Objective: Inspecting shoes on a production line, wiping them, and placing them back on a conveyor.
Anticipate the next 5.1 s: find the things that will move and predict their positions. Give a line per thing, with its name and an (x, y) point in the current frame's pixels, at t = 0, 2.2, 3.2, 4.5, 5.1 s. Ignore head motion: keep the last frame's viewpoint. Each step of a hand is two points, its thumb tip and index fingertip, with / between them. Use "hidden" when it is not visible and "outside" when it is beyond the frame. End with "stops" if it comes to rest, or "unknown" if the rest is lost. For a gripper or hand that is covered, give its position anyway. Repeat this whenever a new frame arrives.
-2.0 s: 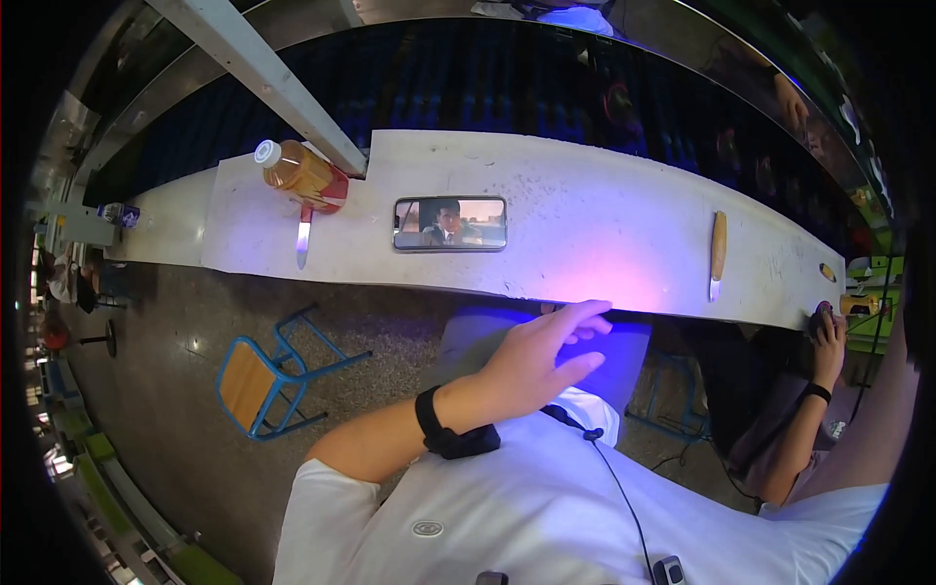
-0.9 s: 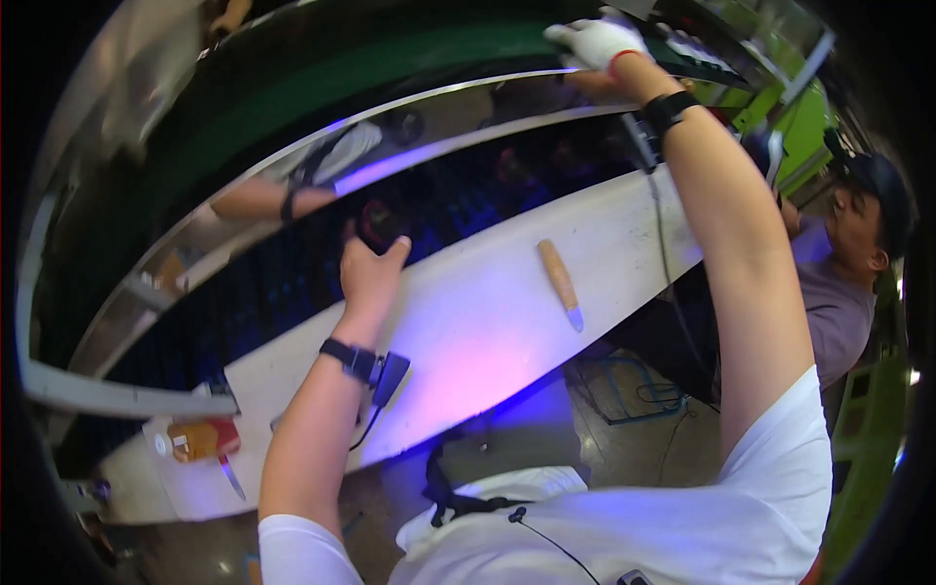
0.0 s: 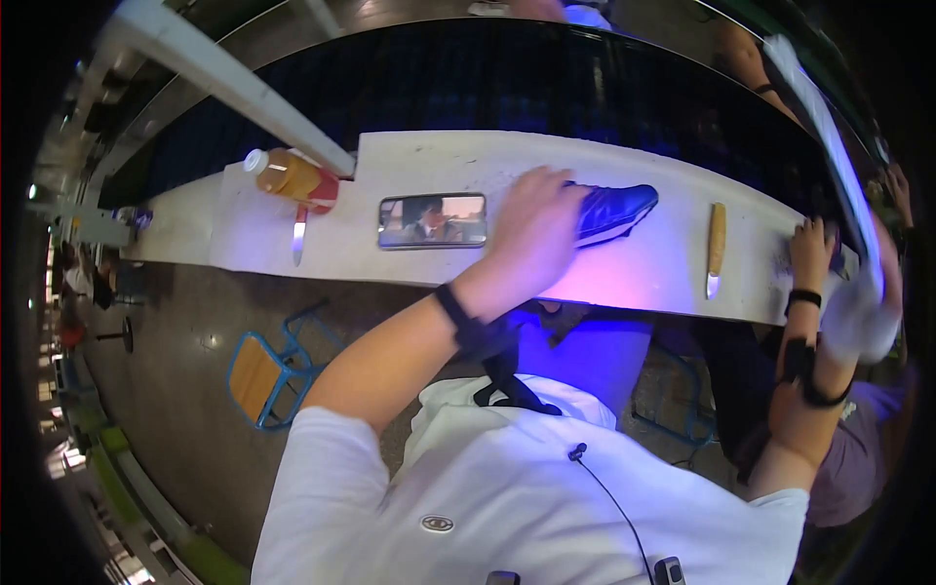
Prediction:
navy sneaker with pink laces: (600, 214) (610, 277) (514, 272) (616, 289) (647, 292)
white shoe sole: (826, 154) (573, 330) (485, 324) (633, 349) (655, 351)
left hand: (581, 215)/(581, 182) (556, 315)/(564, 286) (479, 335)/(472, 255) (627, 364)/(602, 339) (619, 350)/(619, 320)
right hand: (866, 246)/(863, 210) (550, 352)/(595, 329) (511, 318)/(538, 305) (610, 379)/(654, 302) (664, 363)/(698, 330)

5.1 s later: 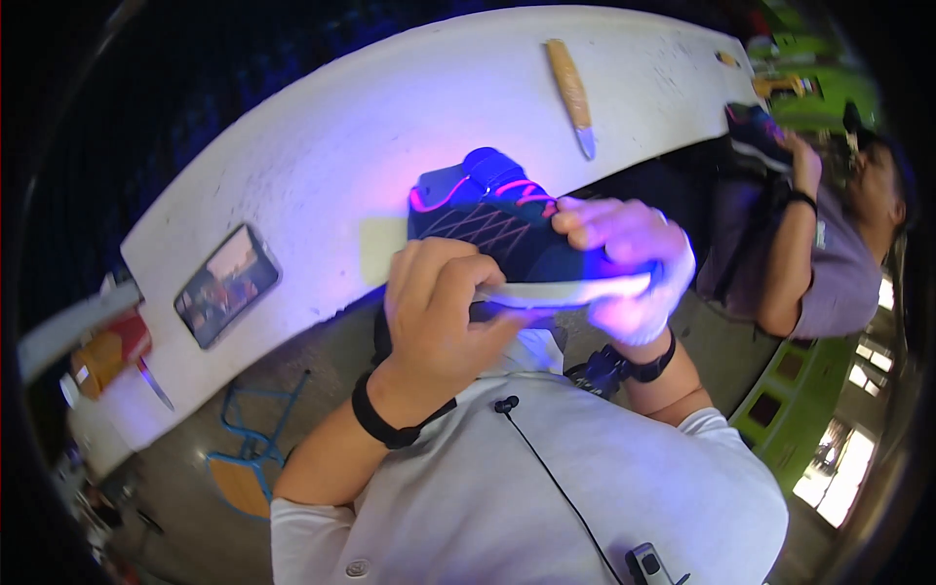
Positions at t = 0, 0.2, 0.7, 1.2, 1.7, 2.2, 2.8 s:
navy sneaker with pink laces: (505, 231) (533, 205) (477, 205) (349, 177) (398, 151) (569, 279) (347, 275)
white shoe sole: (559, 292) (565, 243) (478, 199) (467, 125) (423, 83) (594, 253) (397, 298)
left hand: (513, 298)/(488, 276) (517, 263)/(516, 231) (416, 266)/(376, 141) (397, 225)/(351, 142) (463, 196)/(360, 125) (553, 316)/(533, 213) (351, 342)/(292, 298)
right hand: (579, 309)/(610, 242) (593, 243)/(590, 201) (548, 166)/(524, 164) (489, 26)/(432, 23) (426, 74)/(393, 67) (587, 287)/(546, 176) (434, 301)/(421, 215)

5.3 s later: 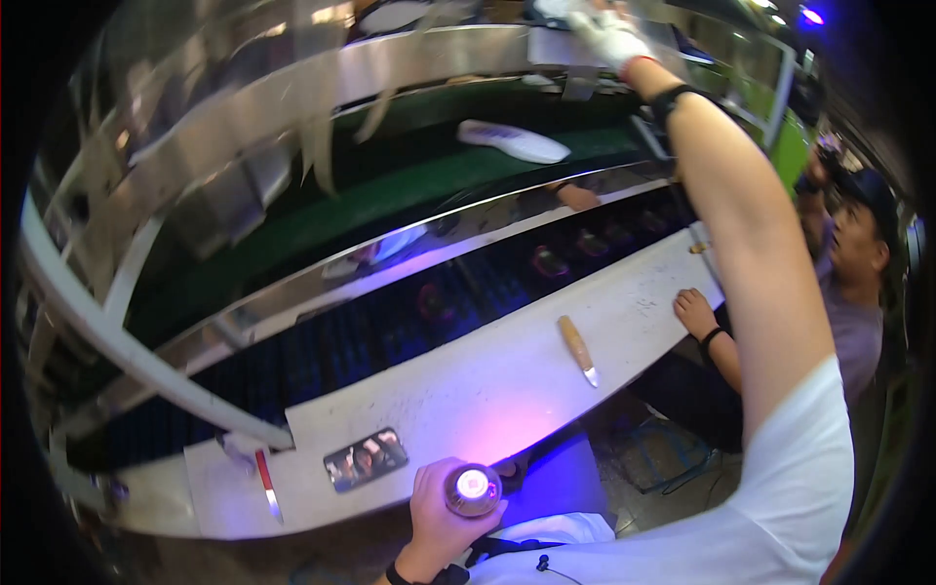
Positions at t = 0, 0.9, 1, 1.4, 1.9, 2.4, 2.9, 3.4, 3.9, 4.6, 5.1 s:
iced tea bottle with red and yellow label: (472, 493) (488, 470) (501, 465) (569, 493) (573, 469) (574, 470) (580, 469) (574, 473) (533, 576) hidden hidden
white bottle cap: (471, 484) (516, 453) (524, 449) (604, 478) (616, 450) (613, 453) (607, 463) (624, 454) (639, 461) (637, 453) (633, 454)
left hand: (509, 504)/(476, 469) (514, 474)/(480, 450) (526, 475)/(492, 445) (574, 515)/(572, 473) (574, 484)/(567, 449) (573, 484)/(567, 449) (581, 484)/(573, 452) (575, 497)/(570, 451) (584, 573)/(543, 578) unknown
right hand: outside (496, 418)/(489, 373) (509, 456)/(507, 421) (607, 472)/(570, 469) (616, 465)/(609, 437) (617, 470)/(603, 446) (608, 485)/(596, 448) (639, 466)/(607, 465) (634, 475)/(631, 450) (629, 471)/(633, 449) (628, 469)/(632, 450)

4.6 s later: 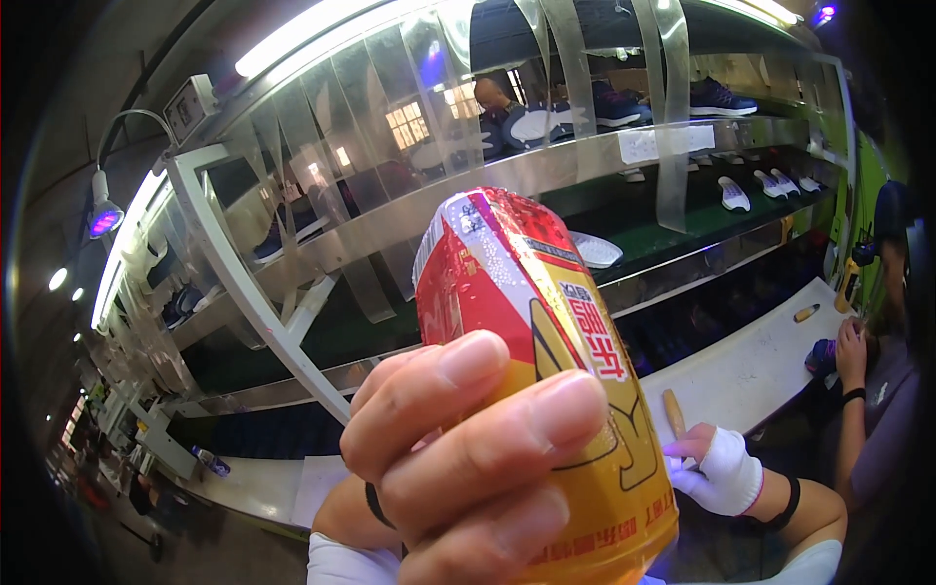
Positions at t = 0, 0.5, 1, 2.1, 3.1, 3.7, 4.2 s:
iced tea bottle with red and yellow label: (541, 388) (533, 406) (551, 416) (533, 557) (480, 560) (437, 543) (365, 472)
white bottle cap: (674, 462) (673, 467) (672, 469) (555, 542) (485, 542) (434, 520) (345, 456)
left hand: (589, 432)/(537, 488) (623, 434)/(523, 552) (640, 422)/(550, 465) outside/(565, 550) outside/(514, 557) (467, 577)/(459, 545) (386, 484)/(360, 464)
right hand: (669, 481)/(669, 455) (668, 480)/(669, 457) (664, 482)/(666, 459) (600, 558)/(565, 543) (537, 562)/(512, 550) (478, 551)/(476, 542) (511, 532)/(512, 505)

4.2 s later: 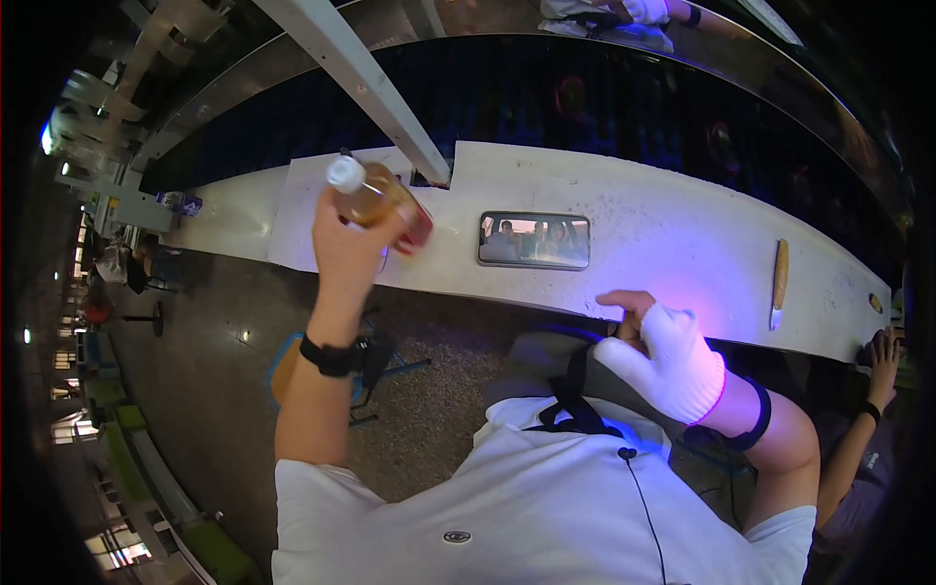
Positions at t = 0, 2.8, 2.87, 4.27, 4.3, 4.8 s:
iced tea bottle with red and yellow label: (383, 205) (340, 166) stops
white bottle cap: (345, 174) (304, 140) stops
navy sneaker with pink laces: (570, 97) (671, 272) (676, 275) (713, 325) stops
white shoe sole: hidden (835, 122) (856, 194) (866, 360) (861, 360) (796, 358)
left hand: (409, 212)/(368, 175) (674, 267)/(672, 267) (660, 269)/(656, 253) (699, 402)/(674, 356) (697, 403)/(671, 358) (686, 406)/(686, 334)
right hand: (601, 354)/(611, 304) (867, 225)/(867, 195) (875, 318)/(880, 278) (707, 388)/(730, 373) (704, 392)/(728, 377) (680, 396)/(716, 382)

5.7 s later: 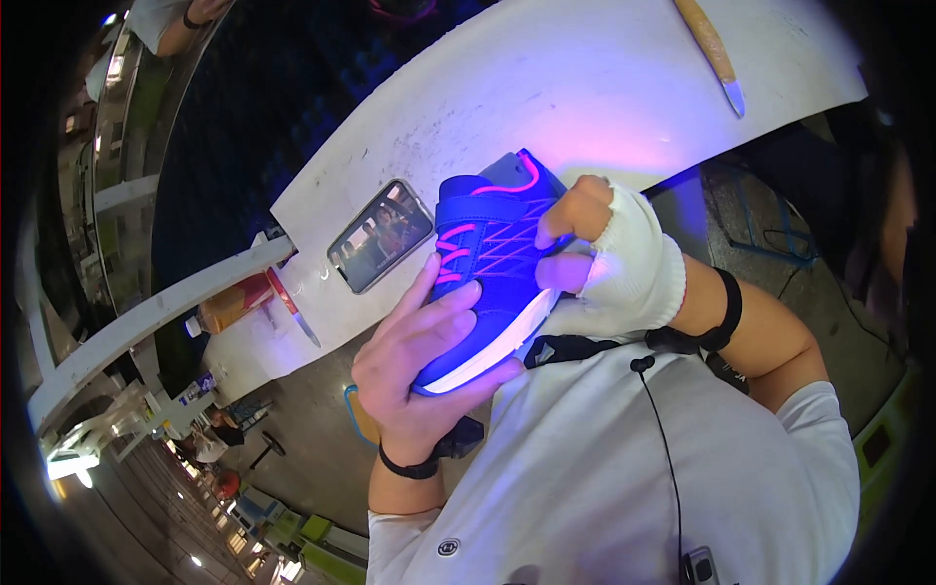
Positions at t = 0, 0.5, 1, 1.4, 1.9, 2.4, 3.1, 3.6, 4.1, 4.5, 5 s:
navy sneaker with pink laces: (490, 266) (472, 264) (551, 243) (620, 225) (612, 223) (679, 176) (642, 175) (563, 172) (553, 106) (744, 192) (592, 236)
white shoe sole: (494, 348) (494, 314) (601, 315) (653, 302) (658, 316) (713, 224) (650, 169) (640, 142) (546, 33) (735, 102) (609, 299)
left hand: (525, 368)/(468, 318) (499, 328)/(425, 249) (536, 343)/(505, 257) (624, 287)/(596, 255) (663, 311)/(616, 295) (657, 239)/(650, 210) (604, 238)/(570, 117) (604, 234)/(527, 124) (586, 136)/(521, 71) (717, 232)/(655, 102) (611, 367)/(573, 221)
right hand: (559, 312)/(551, 277) (520, 266)/(517, 251) (589, 277)/(624, 224) (640, 366)/(660, 266) (636, 372)/(661, 275) (755, 233)/(750, 181) (737, 129)/(701, 137) (669, 60)/(620, 57) (510, 7)/(500, 20) (763, 107)/(686, 19) (623, 284)/(649, 136)

